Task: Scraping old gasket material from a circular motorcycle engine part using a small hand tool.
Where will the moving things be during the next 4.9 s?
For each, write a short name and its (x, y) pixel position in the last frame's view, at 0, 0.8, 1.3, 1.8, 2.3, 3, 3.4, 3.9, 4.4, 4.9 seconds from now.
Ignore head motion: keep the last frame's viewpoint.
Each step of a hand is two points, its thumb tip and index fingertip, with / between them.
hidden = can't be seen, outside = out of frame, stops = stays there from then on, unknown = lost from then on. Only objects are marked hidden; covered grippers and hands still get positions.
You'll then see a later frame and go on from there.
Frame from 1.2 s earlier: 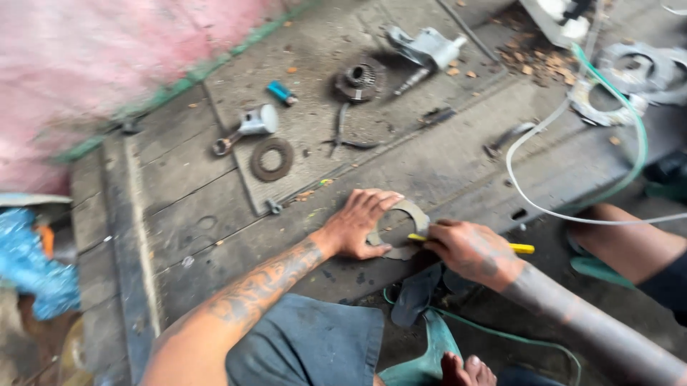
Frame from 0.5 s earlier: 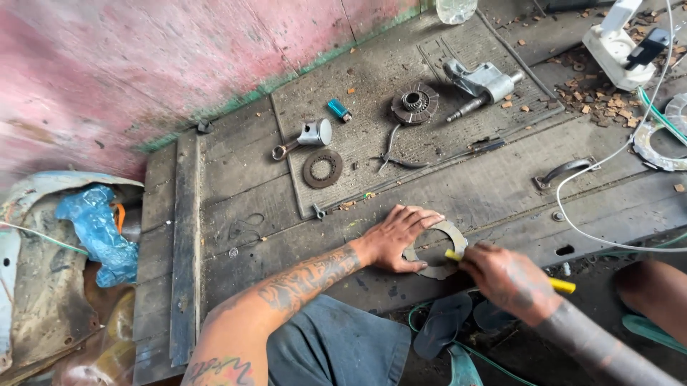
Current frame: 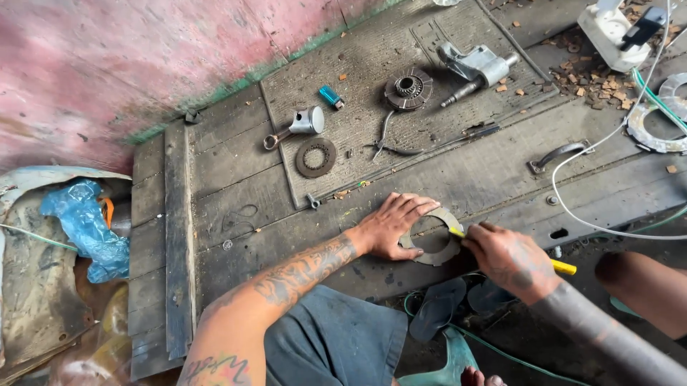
yellow utility knife: (512, 250) (513, 247) (501, 252) (515, 239) (522, 234) (498, 238) (464, 228) (448, 226) (451, 229) (505, 229)
left hand: (422, 255)/(438, 206) (422, 255)/(437, 205) (419, 256)/(437, 208) (425, 251)/(423, 201) (406, 255)/(416, 220) (411, 240)/(409, 215) (411, 240)/(407, 212) (410, 237)/(396, 203) (407, 237)/(397, 201) (409, 238)/(411, 214)
right hand: (464, 246)/(471, 246) (462, 245)/(469, 243) (459, 246)/(466, 243) (473, 232)/(473, 225) (474, 249)/(478, 241) (457, 240)/(458, 241) (434, 220)/(434, 219) (419, 222)/(415, 224) (418, 217)/(421, 216) (453, 224)/(463, 224)

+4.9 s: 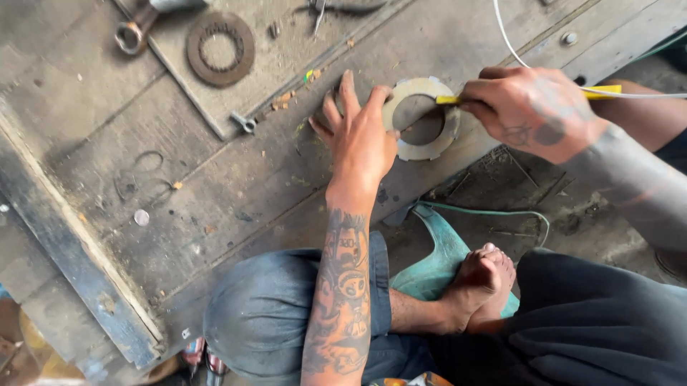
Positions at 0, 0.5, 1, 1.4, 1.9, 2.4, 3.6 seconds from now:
flat toothed metal clutch ring: (420, 119) (420, 122) (429, 131) (404, 140) (391, 135) stops
yellow utility knife: (528, 96) (516, 85) (545, 87) (527, 88) (483, 120) (489, 114) (483, 136)
left hand: (393, 139)/(390, 104) (392, 140)/(392, 105) (396, 142)/(397, 105) (381, 125)/(404, 106) (375, 121)/(381, 101) stops
right hand: (456, 106)/(465, 102) (449, 90)/(455, 90) (481, 100)/(482, 95) (481, 94)/(486, 83) (442, 121)/(429, 108) (438, 125)/(420, 119) (438, 147)/(418, 135)

